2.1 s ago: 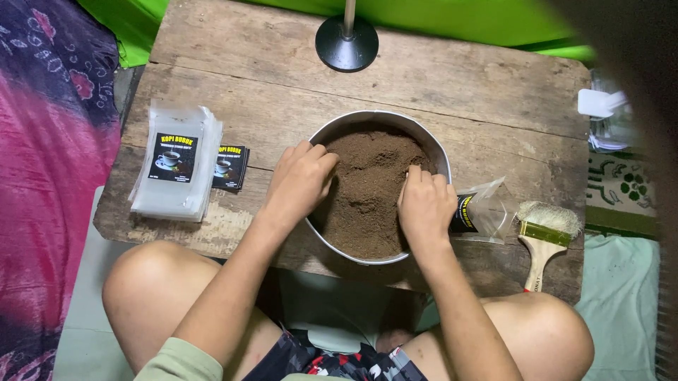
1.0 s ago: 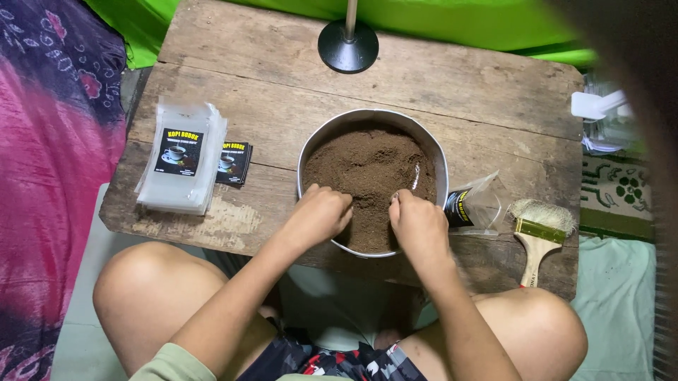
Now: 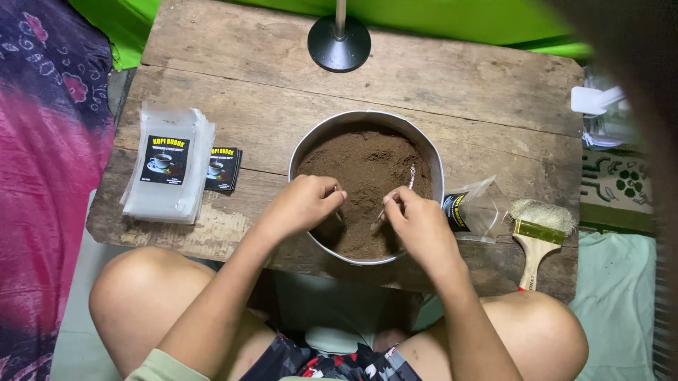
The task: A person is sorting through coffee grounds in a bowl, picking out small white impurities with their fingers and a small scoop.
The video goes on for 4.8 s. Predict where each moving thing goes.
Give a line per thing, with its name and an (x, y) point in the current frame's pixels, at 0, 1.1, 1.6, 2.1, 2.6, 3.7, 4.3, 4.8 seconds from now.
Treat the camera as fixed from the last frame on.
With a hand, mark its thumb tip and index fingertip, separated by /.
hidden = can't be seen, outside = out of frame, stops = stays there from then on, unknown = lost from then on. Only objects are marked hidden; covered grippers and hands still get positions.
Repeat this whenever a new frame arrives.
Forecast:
small metal spoon: (339, 214) hidden hidden hidden (348, 169) (357, 185) (345, 140) hidden
small metal spoon: (396, 199) (379, 174) (393, 161) (391, 164) (384, 171) (383, 178) (398, 143) (380, 184)
left hand: (339, 197)/(338, 205) (356, 186)/(358, 179) (375, 212)/(382, 208) (355, 200)/(358, 197) (345, 172)/(348, 166) (354, 187)/(359, 181) (343, 151)/(348, 145) (352, 189)/(358, 184)
right hand: (389, 204)/(386, 206) (384, 190)/(375, 180) (398, 175)/(393, 166) (395, 178)/(389, 167) (395, 181)/(387, 171) (388, 179)/(382, 175) (396, 158)/(394, 149) (386, 186)/(378, 182)

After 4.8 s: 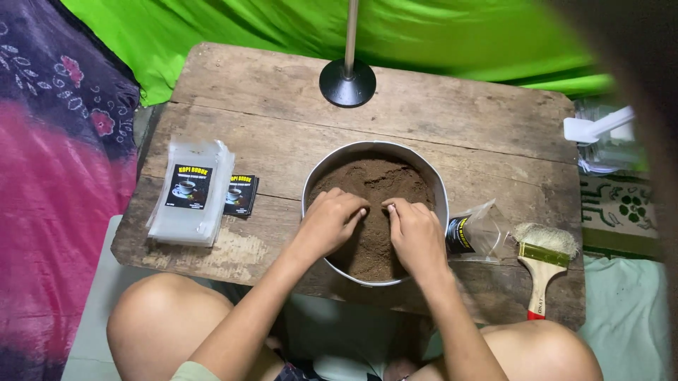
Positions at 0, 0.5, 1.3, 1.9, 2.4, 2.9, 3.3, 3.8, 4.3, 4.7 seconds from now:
small metal spoon: hidden hidden hidden (353, 174) (354, 203) (351, 194) (348, 186) (344, 177) (355, 206) (348, 220)
small metal spoon: (388, 207) (383, 231) (385, 207) (397, 177) (391, 202) (377, 218) (378, 214) (373, 194) (377, 210) (378, 222)
left hand: (362, 212)/(367, 207) (357, 238)/(358, 238) (354, 207)/(356, 209) (350, 173)/(352, 172) (352, 205)/(356, 202) (351, 229)/(348, 234) (349, 222)/(347, 225) (343, 177)/(347, 176) (354, 210)/(354, 205) (345, 220)/(343, 221)
right hand: (393, 209)/(386, 206) (388, 237)/(378, 230) (390, 210)/(382, 201) (402, 190)/(397, 179) (395, 204)/(389, 198) (386, 232)/(377, 224) (385, 218)/(377, 210) (374, 206)/(366, 203) (388, 214)/(381, 211) (386, 228)/(379, 225)

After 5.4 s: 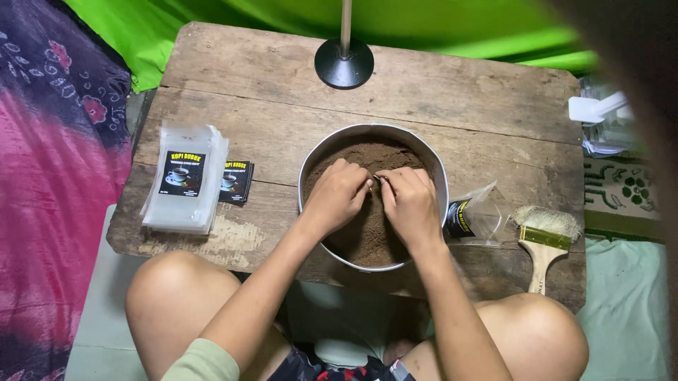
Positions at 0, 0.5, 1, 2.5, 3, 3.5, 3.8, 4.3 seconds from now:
small metal spoon: (370, 181) (368, 164) hidden hidden (357, 201) (357, 184) (368, 194) hidden
small metal spoon: (378, 178) (385, 167) (378, 199) (379, 197) (380, 201) (383, 183) (390, 186) (387, 208)
left hand: (369, 186)/(363, 187) (369, 178)/(372, 173) (362, 208)/(354, 213) (353, 207)/(350, 210) (352, 199)/(350, 204) (352, 185)/(354, 187) (365, 193)/(366, 192) (364, 205)/(359, 212)
right hand: (385, 182)/(379, 175) (390, 177)/(383, 172) (389, 211)/(380, 204) (389, 206)/(383, 199) (384, 206)/(377, 199) (391, 189)/(384, 181) (394, 190)/(388, 183) (390, 210)/(384, 204)

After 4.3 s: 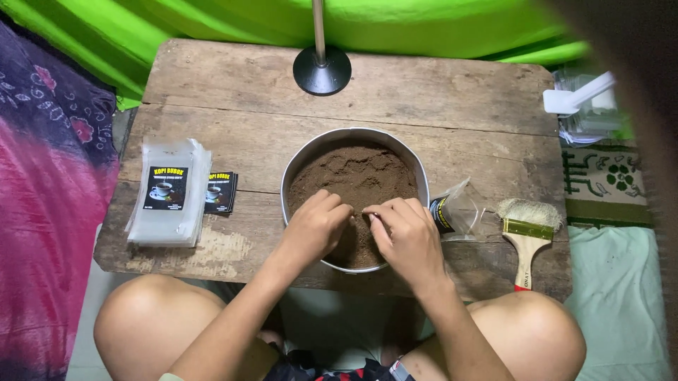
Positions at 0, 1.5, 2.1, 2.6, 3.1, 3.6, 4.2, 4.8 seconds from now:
small metal spoon: hidden (354, 204) (347, 214) (336, 168) (342, 195) hidden hidden (334, 180)
small metal spoon: (370, 215) (376, 183) (368, 217) (372, 169) (361, 203) (368, 232) (368, 210) (369, 187)
left hand: (348, 213)/(343, 220) (353, 206)/(355, 202) (343, 215)/(340, 220) (328, 174)/(334, 170) (339, 198)/(339, 199) (335, 234)/(329, 239) (343, 207)/(344, 212) (330, 181)/(332, 178)
right hand: (372, 216)/(367, 211) (377, 193)/(370, 186) (370, 219)/(363, 215) (374, 185)/(368, 174) (364, 205)/(355, 198) (373, 236)/(363, 229) (373, 212)/(365, 205) (376, 201)/(367, 190)

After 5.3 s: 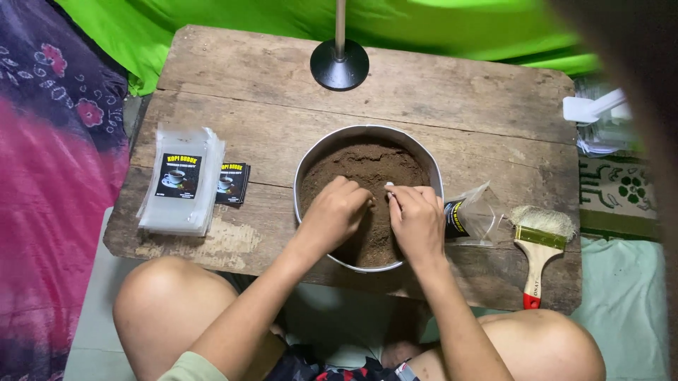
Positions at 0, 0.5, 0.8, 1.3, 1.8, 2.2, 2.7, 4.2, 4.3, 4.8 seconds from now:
small metal spoon: hidden hidden hidden hidden hidden hidden hidden hidden (343, 176) (345, 201)
small metal spoon: (389, 186) (381, 175) (372, 195) (382, 171) (368, 193) (382, 180) (378, 215) (370, 181) (371, 184) (380, 206)
left hand: (366, 202)/(363, 204) (356, 193)/(358, 194) (352, 199)/(356, 195) (360, 206)/(360, 206) (347, 173)/(352, 170) (359, 202)/(357, 207) (337, 226)/(338, 228) (341, 178)/(344, 175) (340, 177)/(343, 176) (338, 201)/(346, 197)
right hand: (392, 198)/(386, 188) (388, 196)/(381, 183) (377, 199)/(370, 193) (387, 188)/(381, 177) (374, 198)/(364, 188) (387, 197)/(380, 184) (386, 224)/(376, 218) (378, 188)/(371, 183) (379, 191)/(372, 185) (390, 216)/(382, 207)

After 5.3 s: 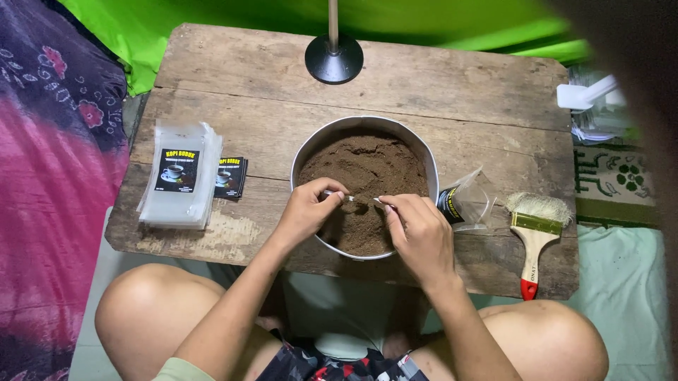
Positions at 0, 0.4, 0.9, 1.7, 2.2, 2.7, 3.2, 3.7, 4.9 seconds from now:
small metal spoon: (345, 198) (346, 199) (347, 199) (345, 196) (344, 197) (335, 185) (374, 170) (456, 181) (350, 190)
open clear plastic pouch with black label: (464, 202) (464, 202) (464, 202) (464, 202) (464, 202) (464, 202) (464, 202) (443, 201) (464, 197)
left hand: (341, 199)/(347, 196) (344, 203)/(350, 199) (340, 199)/(348, 196) (340, 197)/(347, 193) (340, 199)/(347, 195) (328, 184)/(339, 178) (369, 167)/(382, 159) (443, 186)/(454, 185) (334, 189)/(343, 185)
right hand: (388, 207)/(381, 201) (385, 207)/(377, 201) (382, 205)/(374, 200) (387, 204)/(376, 200) (394, 197)/(383, 192) (386, 211)/(392, 180) (456, 219)/(532, 191) (417, 205)/(444, 163) (442, 196)/(495, 156)

